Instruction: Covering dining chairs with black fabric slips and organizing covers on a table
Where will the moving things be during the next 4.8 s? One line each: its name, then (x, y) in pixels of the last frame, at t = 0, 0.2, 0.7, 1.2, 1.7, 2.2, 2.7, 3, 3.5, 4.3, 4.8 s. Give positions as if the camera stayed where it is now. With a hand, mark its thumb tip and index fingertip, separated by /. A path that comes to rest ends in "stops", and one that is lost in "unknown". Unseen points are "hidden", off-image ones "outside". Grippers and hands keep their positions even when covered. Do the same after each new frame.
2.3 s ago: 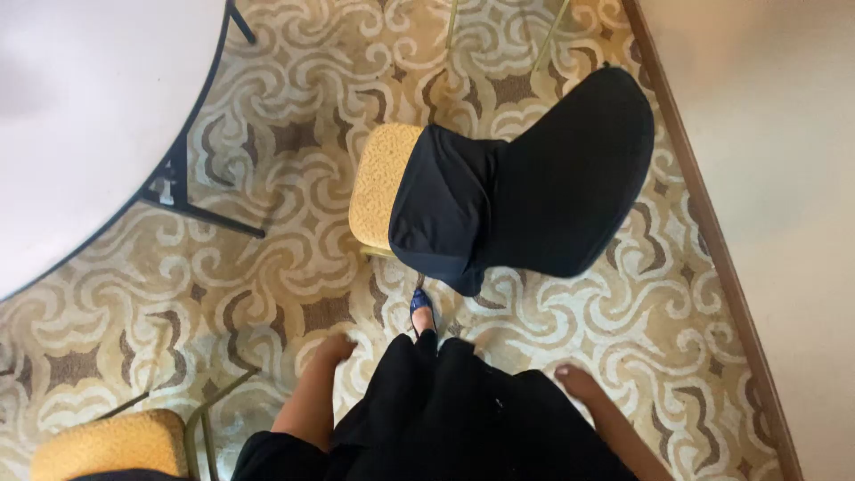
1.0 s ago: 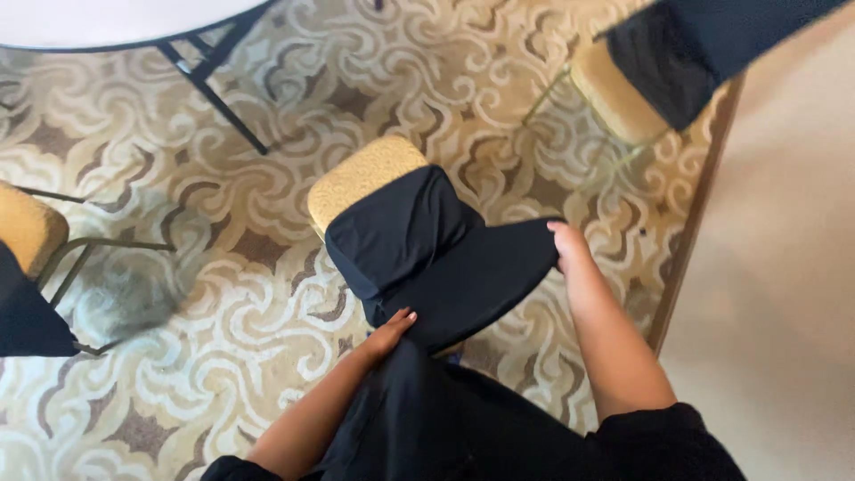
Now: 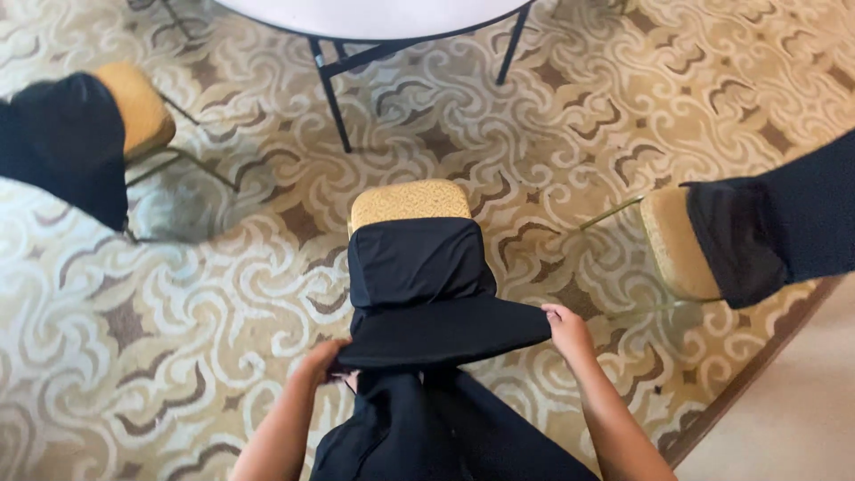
black fabric chair cover: (430, 301) (430, 297) (430, 310) (435, 325) (430, 309) (432, 311) (434, 315) stops
left hand: (353, 339)/(350, 355) (351, 338)/(345, 350) (333, 343)/(329, 353) (340, 368)/(328, 375) (358, 344)/(359, 348) (351, 344)/(347, 352) (344, 358)/(344, 377) (343, 363)/(347, 386) (369, 361)/(354, 384) (351, 341)/(341, 374) (360, 352)/(346, 385)
right hand: (552, 314)/(543, 307) (549, 315)/(536, 307) (549, 323)/(538, 313) (558, 335)/(544, 323) (519, 302)/(520, 307) (535, 305)/(536, 326) (549, 321)/(540, 328) (552, 325)/(548, 322) (535, 330)/(544, 353) (548, 316)/(552, 341) (556, 320)/(553, 316)

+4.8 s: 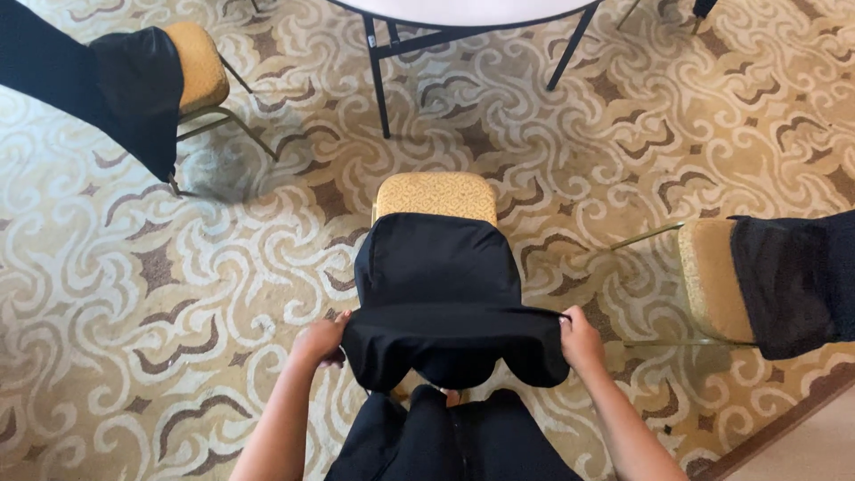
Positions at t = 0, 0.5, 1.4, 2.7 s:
black fabric chair cover: (444, 305) (445, 306) (444, 304) (470, 309)
left hand: (359, 315)/(341, 348) (342, 311)/(344, 327) (334, 327)/(343, 336) (339, 293)/(341, 316)
right hand: (563, 322)/(561, 318) (568, 317)/(564, 312) (562, 316)/(561, 309) (652, 286)/(644, 278)

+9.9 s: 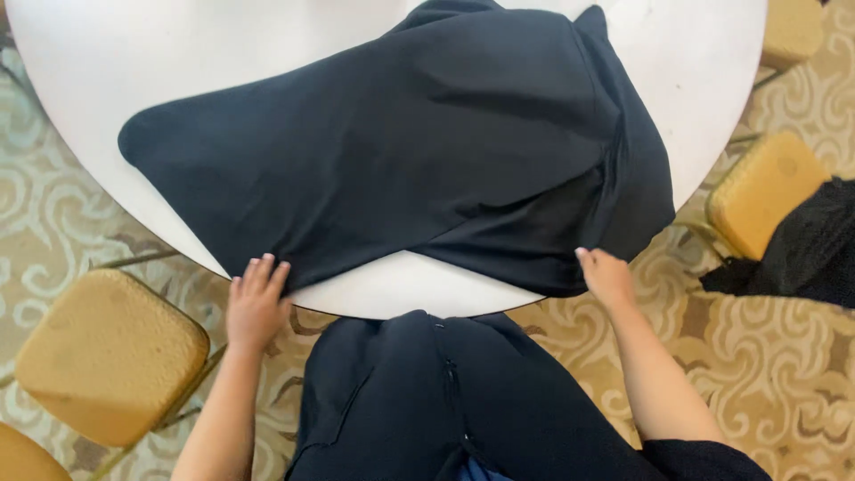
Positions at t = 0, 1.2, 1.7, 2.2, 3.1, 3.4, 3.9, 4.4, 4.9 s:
black fabric chair cover: (421, 154) (397, 103) (407, 134) (417, 162) (399, 176) (395, 176) (402, 176) stops
right hand: (578, 249)/(584, 257) (797, 48)/outside unknown

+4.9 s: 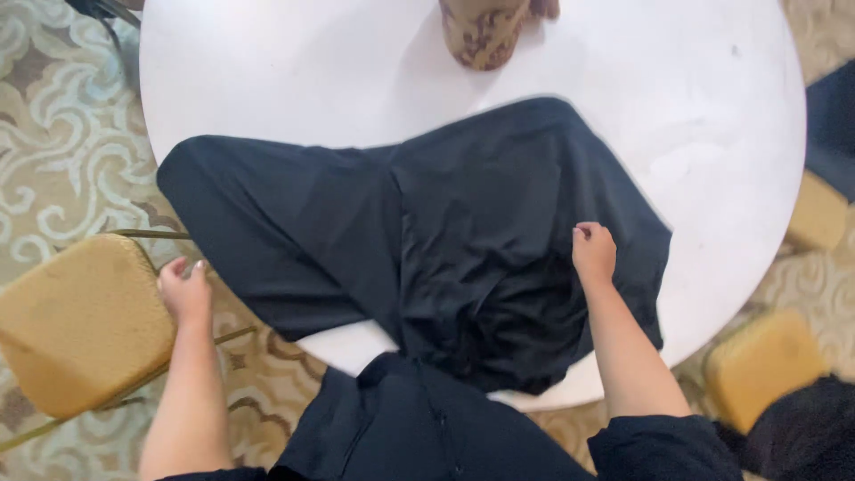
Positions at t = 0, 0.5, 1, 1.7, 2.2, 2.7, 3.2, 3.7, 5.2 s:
black fabric chair cover: (427, 240) (424, 260) (437, 221) (419, 206) (423, 211) (408, 226) (418, 238) (420, 228) (420, 228)
left hand: (202, 261)/(182, 259) (318, 171)/(317, 159) (358, 101)/(346, 79) (299, 247)/(263, 226) (210, 270)/(206, 277) (240, 156)/(240, 143) (268, 95)/(273, 96) (191, 204)/(148, 204) (228, 205)/(216, 191)
right hand: (575, 230)/(576, 227) (566, 122)/(567, 114) (626, 70)/(638, 60) (517, 253)/(524, 240) (565, 194)/(566, 202) (604, 107)/(615, 88) (579, 92)/(589, 80) (646, 179)/(669, 178) (582, 259)/(588, 247)

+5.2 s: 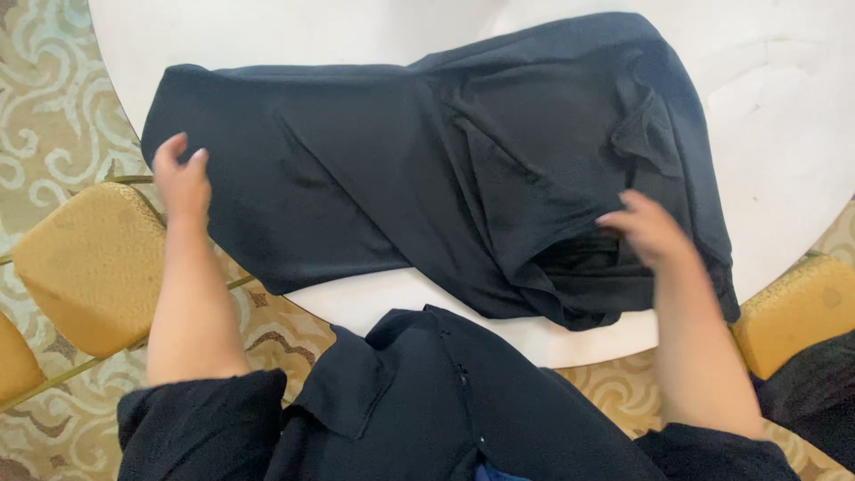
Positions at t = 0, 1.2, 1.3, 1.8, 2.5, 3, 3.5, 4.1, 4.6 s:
black fabric chair cover: (441, 180) (441, 180) (432, 161) (427, 158) (427, 162) (416, 148) (400, 157) (411, 169) (405, 199)
left hand: (199, 153)/(182, 136) (187, 199)/(146, 211) (194, 237)/(194, 264) (130, 241)/(138, 248) (206, 259)/(211, 266) (358, 241)/(349, 213) (518, 307)/(528, 277) (541, 302)/(566, 296) (495, 216)/(510, 197)
right hand: (606, 217)/(615, 202) (657, 183)/(657, 185) (628, 250)/(631, 243) (670, 267)/(672, 260) (647, 305)/(658, 289) (671, 307)/(690, 311) (717, 263)/(723, 255) (775, 55)/(763, 64) (684, 72)/(694, 57)

